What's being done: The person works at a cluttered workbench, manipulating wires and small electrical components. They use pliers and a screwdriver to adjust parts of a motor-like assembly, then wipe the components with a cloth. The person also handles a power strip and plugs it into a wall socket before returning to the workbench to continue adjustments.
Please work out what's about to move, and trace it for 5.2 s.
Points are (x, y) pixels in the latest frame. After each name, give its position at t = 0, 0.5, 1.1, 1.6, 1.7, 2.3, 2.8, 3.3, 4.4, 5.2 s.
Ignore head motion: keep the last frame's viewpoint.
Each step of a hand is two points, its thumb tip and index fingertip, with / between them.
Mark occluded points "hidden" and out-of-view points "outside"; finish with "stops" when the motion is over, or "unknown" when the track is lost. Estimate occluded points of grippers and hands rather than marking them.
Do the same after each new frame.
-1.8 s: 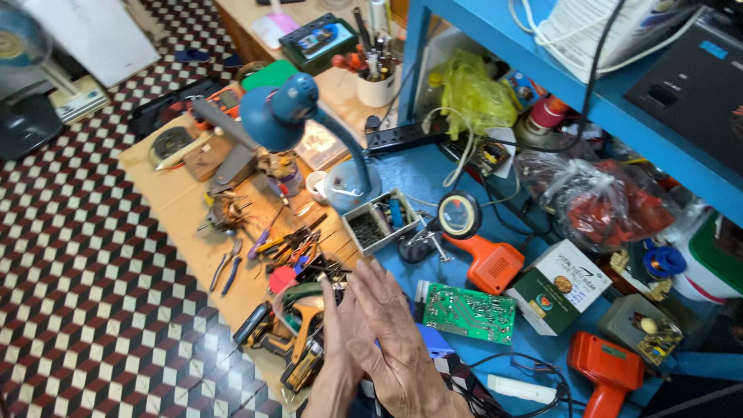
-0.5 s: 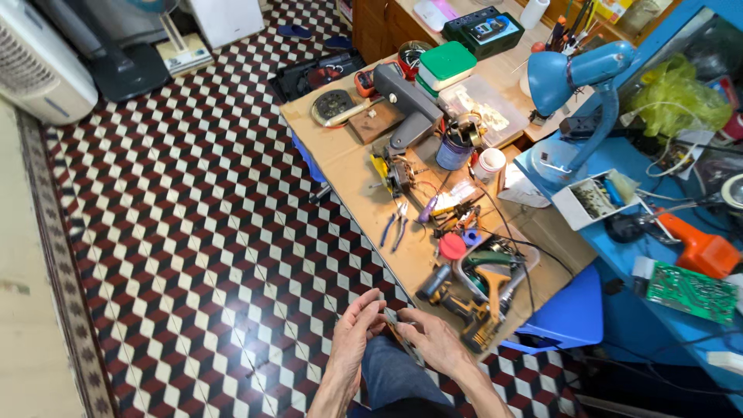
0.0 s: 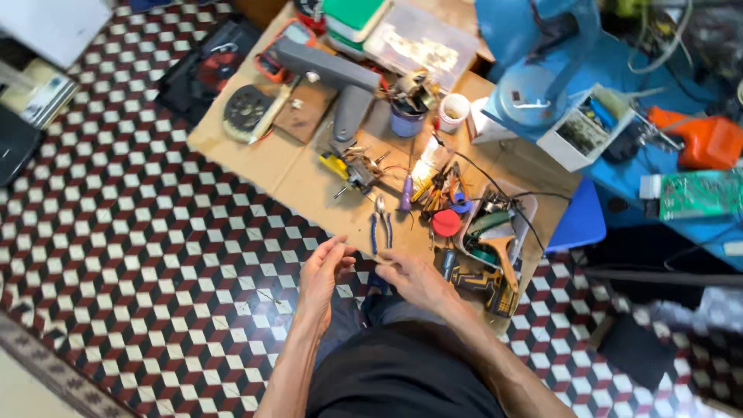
black power cord with plug and clips: (499, 186) (499, 186) (509, 162) outside outside outside outside outside outside outside
left hand: (340, 248)/(346, 239) (340, 211)/(348, 212) (379, 125)/(389, 125) (411, 78)/(418, 75) (401, 80)/(407, 77) (427, 36)/(428, 33) (374, 29)/(373, 24) (359, 5)/(361, 4) (362, 50)/(364, 52) (383, 70)/(386, 69)
right hand: (386, 270)/(384, 254) (427, 228)/(431, 233) (533, 145)/(521, 151) outside outside outside outside (592, 3)/(597, 4) (601, 11)/(605, 10) (643, 3)/(631, 20)

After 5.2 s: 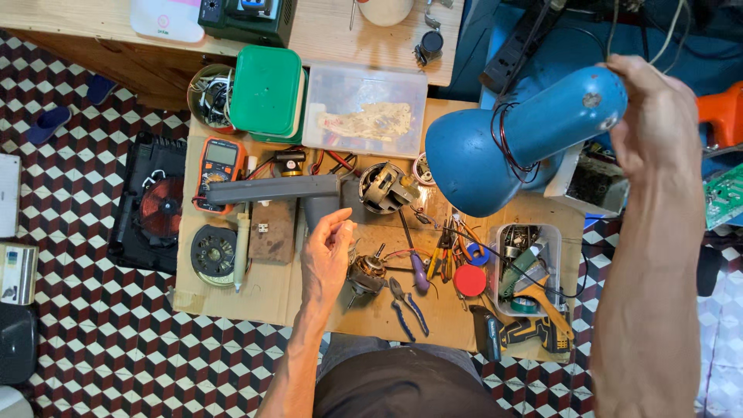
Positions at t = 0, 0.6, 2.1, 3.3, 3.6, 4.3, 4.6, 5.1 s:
round metal motor housing: (384, 187) (384, 187) (404, 196) (389, 199) stops
left hand: (348, 227)/(348, 213) (401, 208)/(399, 194) (439, 183)/(416, 175) (421, 194)/(415, 186) (421, 193)/(421, 186) (422, 198)/(422, 188) (420, 198)/(423, 187) (430, 201)/(439, 185)
right hand: (622, 57)/(606, 63) (471, 223)/(471, 216) (478, 281)/(477, 275) (411, 203)/(382, 212) (403, 200)/(384, 203) (400, 201)/(383, 206) stops

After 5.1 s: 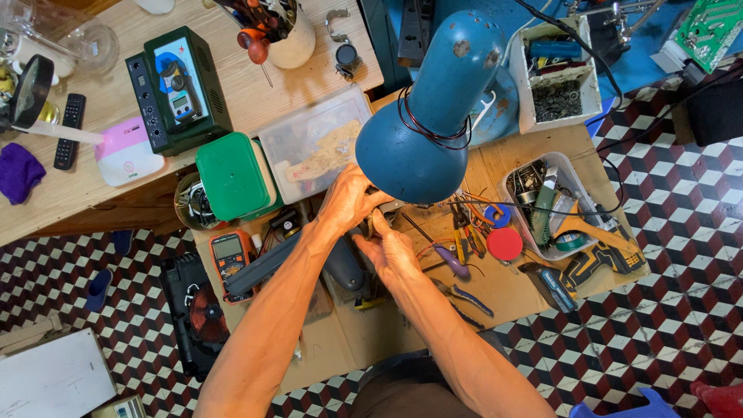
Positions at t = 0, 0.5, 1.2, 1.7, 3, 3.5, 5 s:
left hand: (396, 198)/(398, 180) (397, 195)/(397, 182) (397, 194)/(396, 181) (398, 195)/(396, 180) (398, 193)/(393, 180) (398, 193)/(392, 182) (335, 222)/(327, 208)
right hand: (378, 212)/(370, 221) (379, 210)/(369, 222) (378, 210)/(370, 223) (378, 210)/(372, 224) (379, 210)/(374, 225) (378, 210)/(372, 225) (389, 225)/(380, 234)

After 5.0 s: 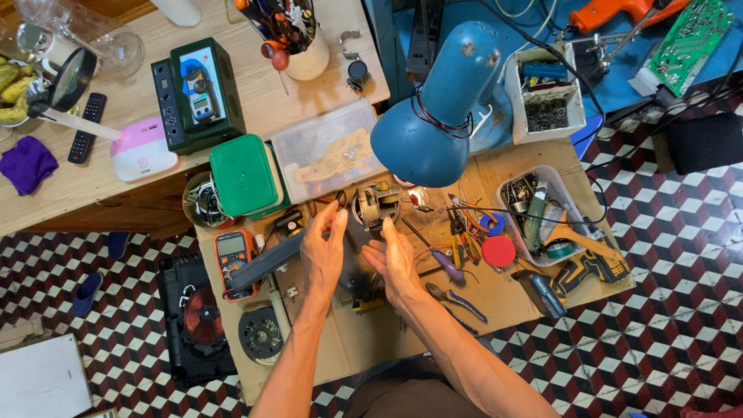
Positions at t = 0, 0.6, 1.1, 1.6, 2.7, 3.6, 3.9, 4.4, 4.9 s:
black power cord with plug and clips: (598, 110) (598, 110) (598, 110) outside outside (433, 3) outside (539, 189) (518, 200)
left hand: (342, 215)/(334, 203) (356, 275)/(359, 265) (337, 239)/(366, 231) (320, 176)/(336, 176) (409, 60)/(421, 29) (412, 75)/(425, 25) (409, 80)/(426, 38) (343, 76)/(336, 56) (425, 299)/(423, 287)
right hand: (391, 223)/(381, 233) (457, 302)/(451, 309) (585, 84)/(545, 117) outside outside (435, 1)/outside outside (544, 198)/(539, 167) (478, 246)/(475, 242)

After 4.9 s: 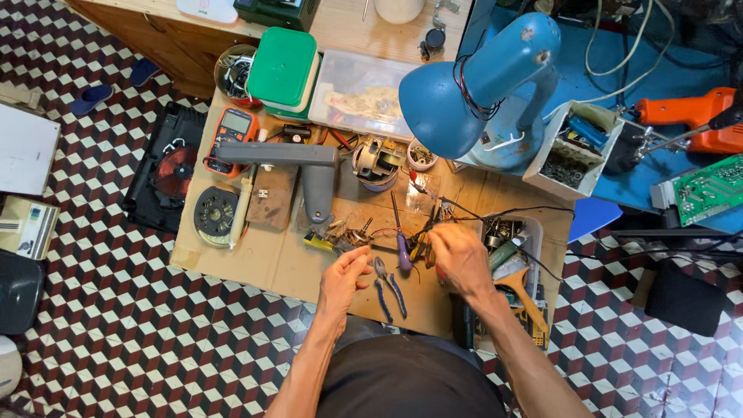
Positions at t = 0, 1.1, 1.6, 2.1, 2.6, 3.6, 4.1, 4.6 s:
black power cord with plug and clips: (488, 218) (479, 222) (478, 221) (478, 221) (480, 225) (486, 233) (507, 212) (507, 212)
left hand: (364, 257)/(369, 249) (403, 197)/(408, 199) (399, 195)/(406, 199) (411, 196)/(410, 200) (409, 201)/(413, 204) (387, 198)/(388, 194) (353, 161)/(343, 133) (351, 203)/(359, 205)
right hand: (433, 239)/(432, 235) (411, 191)/(410, 193) (401, 179)/(398, 185) (403, 176)/(402, 179) (405, 175)/(406, 179) (412, 193)/(414, 192) (442, 177)/(447, 171) (441, 270)/(437, 286)

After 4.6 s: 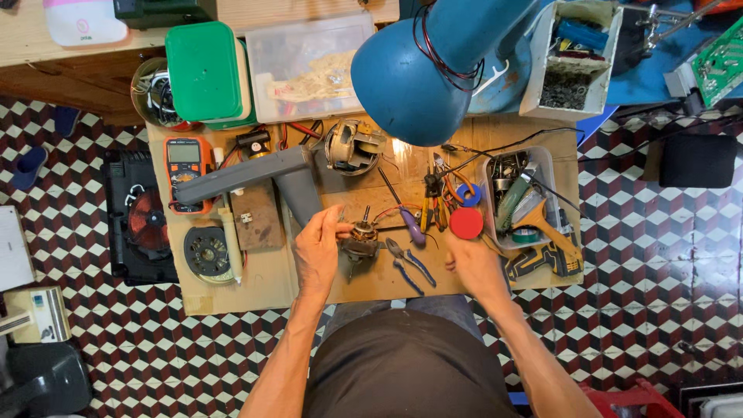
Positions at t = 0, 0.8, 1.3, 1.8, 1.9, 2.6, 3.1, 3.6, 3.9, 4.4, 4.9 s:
orange-handled cutting pliers: (432, 203) (432, 203) (432, 203) (432, 203) (432, 203) (432, 203) (432, 203) (432, 203) (432, 203) (432, 203) (446, 224)
left hand: (331, 210)/(340, 206) (352, 237)/(360, 229) (365, 225)/(370, 216) (332, 209)/(337, 198) (306, 213)/(310, 200) (273, 243)/(273, 231) (313, 270)/(301, 252) (296, 269)/(277, 255) (308, 275)/(289, 262) (385, 314)/(367, 297) (438, 218)/(445, 210)
right hand: (451, 239)/(451, 255) (425, 216)/(444, 211) (450, 203)/(456, 198) (455, 237)/(457, 243) (453, 255)/(454, 260) (448, 277)/(462, 256) (433, 292)/(447, 272) (476, 240)/(487, 226) (468, 207)/(466, 198) (449, 175)/(448, 173) (468, 238)/(460, 225)

